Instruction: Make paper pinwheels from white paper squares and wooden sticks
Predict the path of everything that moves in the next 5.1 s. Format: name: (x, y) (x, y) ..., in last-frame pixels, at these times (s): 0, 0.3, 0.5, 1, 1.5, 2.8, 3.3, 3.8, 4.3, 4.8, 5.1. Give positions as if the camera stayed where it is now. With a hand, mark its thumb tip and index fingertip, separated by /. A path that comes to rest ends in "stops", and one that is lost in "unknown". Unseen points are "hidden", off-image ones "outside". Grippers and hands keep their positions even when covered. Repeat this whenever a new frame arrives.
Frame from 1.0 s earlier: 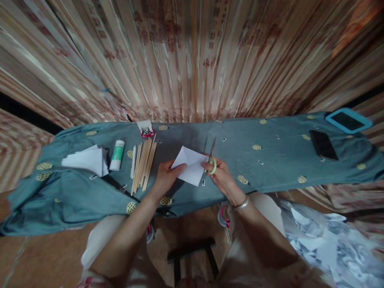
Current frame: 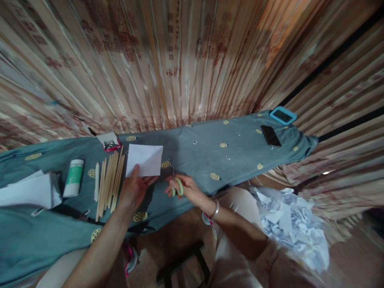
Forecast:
scissors with light green handles: (175, 180) (171, 187) (168, 191) stops
left hand: (140, 164)/(144, 162) (140, 164)/(147, 163) (138, 163)/(145, 164) (137, 165)/(143, 168) (140, 165)/(144, 169) (139, 166)/(144, 168) (139, 167)/(145, 169) (141, 168)/(145, 168) (142, 168)/(147, 170) stops
right hand: (169, 182)/(166, 183) (163, 195)/(158, 194) (162, 197)/(159, 197) (161, 200)/(160, 198) (161, 201)/(160, 199) (159, 205)/(161, 199) stops

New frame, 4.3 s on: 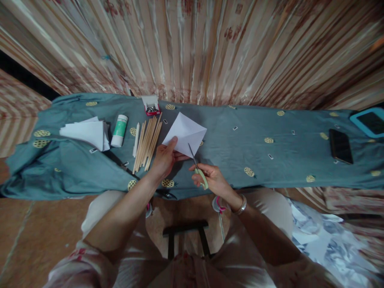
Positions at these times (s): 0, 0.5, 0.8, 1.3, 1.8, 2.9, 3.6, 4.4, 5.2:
creased white paper square: (185, 135) (186, 135) (186, 136) (187, 137) (187, 138) (182, 138) (202, 145) (177, 133) (179, 134)
scissors with light green handles: (197, 166) (197, 166) (197, 166) (198, 166) (198, 166) (225, 151) (224, 143) (202, 165) (195, 169)
left hand: (179, 137)/(183, 141) (180, 137)/(184, 143) (180, 138)/(184, 143) (181, 138)/(185, 144) (182, 138)/(185, 144) (179, 136)/(177, 135) (201, 157)/(202, 151) (183, 140)/(177, 141) (184, 141)/(181, 143)
right hand: (190, 177)/(191, 173) (190, 177)/(190, 172) (189, 176)/(190, 172) (189, 176)/(191, 172) (190, 176)/(191, 172) (214, 158)/(215, 152) (209, 149)/(214, 144) (193, 170)/(192, 167) (187, 179)/(187, 177)

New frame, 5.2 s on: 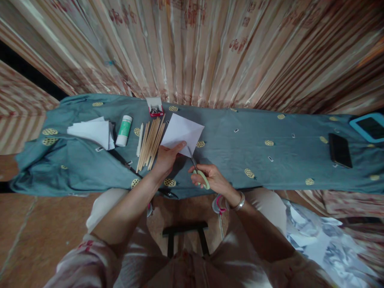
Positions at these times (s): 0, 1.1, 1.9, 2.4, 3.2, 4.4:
creased white paper square: (182, 135) (183, 135) (188, 140) (188, 139) (187, 140) (198, 157)
scissors with light green handles: (197, 169) (197, 168) (197, 167) (198, 166) (198, 166) (223, 144)
left hand: (187, 142)/(183, 143) (187, 145)/(183, 147) (190, 149)/(186, 152) (190, 149)/(187, 150) (192, 149)/(188, 149) (198, 159)/(196, 153)
right hand: (189, 178)/(189, 176) (188, 178)/(191, 176) (189, 175)/(191, 174) (189, 175)/(192, 175) (188, 174)/(193, 175) (208, 149)/(212, 142)

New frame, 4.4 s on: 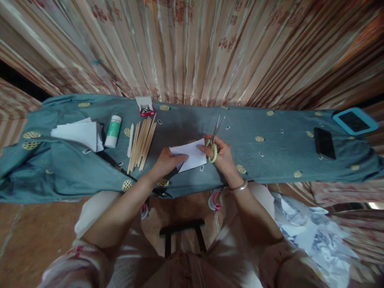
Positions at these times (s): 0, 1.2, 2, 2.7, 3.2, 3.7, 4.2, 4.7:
creased white paper square: (190, 155) (192, 143) (167, 131) (172, 135) (173, 135) (172, 135) (174, 137) (176, 138)
scissors with light green handles: (214, 142) (217, 137) (192, 168) (191, 165) stops
left hand: (190, 157)/(188, 152) (193, 152)/(193, 147) (162, 134)/(168, 128) (168, 136)/(174, 133) (169, 137)/(176, 134) (167, 137)/(174, 132) (170, 139)/(175, 135) (172, 140)/(177, 136)
right hand: (199, 147)/(203, 140) (205, 136)/(208, 136) (185, 174)/(185, 175) stops

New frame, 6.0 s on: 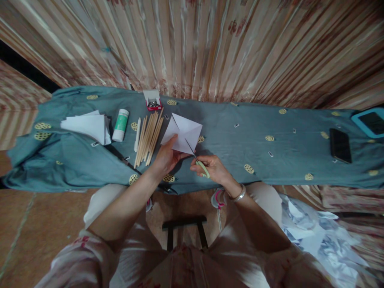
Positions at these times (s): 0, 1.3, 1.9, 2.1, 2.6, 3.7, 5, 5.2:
creased white paper square: (182, 134) (180, 131) (193, 145) (194, 148) (196, 140) (180, 129) (183, 131) (183, 131)
scissors with light green handles: (197, 160) (217, 148) (223, 141) (221, 142) (219, 142) (200, 162) stops
left hand: (178, 135)/(184, 132) (176, 131)/(177, 125) (190, 144)/(189, 143) (192, 146)/(191, 146) (190, 138)/(197, 139) (177, 133)/(183, 132) (180, 135)/(186, 135) (179, 135)/(185, 134)
right hand: (189, 170)/(194, 169) (210, 153)/(209, 155) (212, 144)/(212, 142) (208, 146)/(210, 144) (207, 145)/(211, 143) (192, 168)/(194, 170) stops

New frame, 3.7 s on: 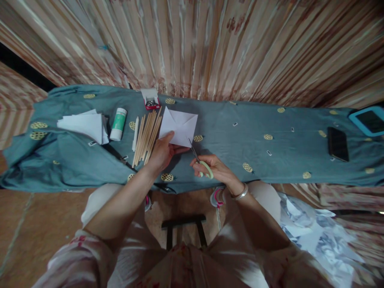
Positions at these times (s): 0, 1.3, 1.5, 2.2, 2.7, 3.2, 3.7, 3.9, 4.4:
left hand: (175, 132)/(181, 131) (178, 134)/(184, 134) (178, 134)/(183, 133) (177, 134)/(182, 132) (179, 135)/(184, 136) stops

